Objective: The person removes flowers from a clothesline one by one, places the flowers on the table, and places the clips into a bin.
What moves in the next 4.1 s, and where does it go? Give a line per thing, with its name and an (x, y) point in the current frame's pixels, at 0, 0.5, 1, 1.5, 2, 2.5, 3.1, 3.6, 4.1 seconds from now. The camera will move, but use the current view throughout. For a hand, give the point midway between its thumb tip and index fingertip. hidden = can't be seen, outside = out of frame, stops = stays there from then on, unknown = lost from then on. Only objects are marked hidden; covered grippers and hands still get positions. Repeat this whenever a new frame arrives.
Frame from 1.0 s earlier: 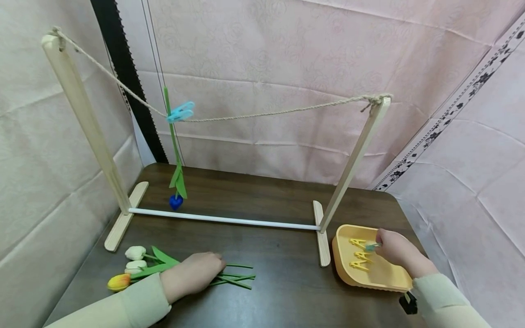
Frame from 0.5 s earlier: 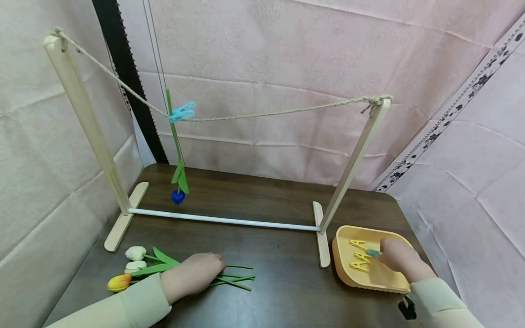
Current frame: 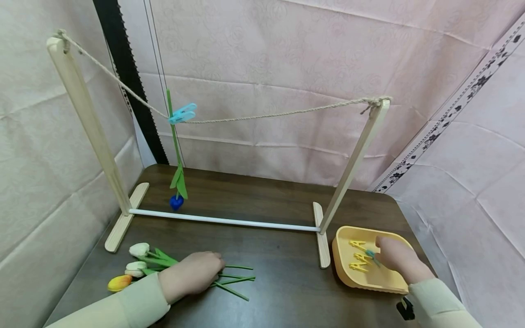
blue tulip: (179, 166) (179, 166) (179, 166) (179, 166) (179, 166) (179, 163) (173, 165) (175, 170) (189, 169)
light blue clothespin: (183, 114) (183, 114) (183, 114) (183, 114) (183, 114) (183, 114) (181, 124) (192, 111) (234, 130)
left hand: (217, 276) (220, 261) (211, 212) (180, 169) (176, 149) (176, 145) (177, 146) (180, 154) (191, 173)
right hand: (374, 253) (336, 226) (294, 194) (263, 168) (211, 135) (186, 112) (187, 122) (203, 114) (245, 135)

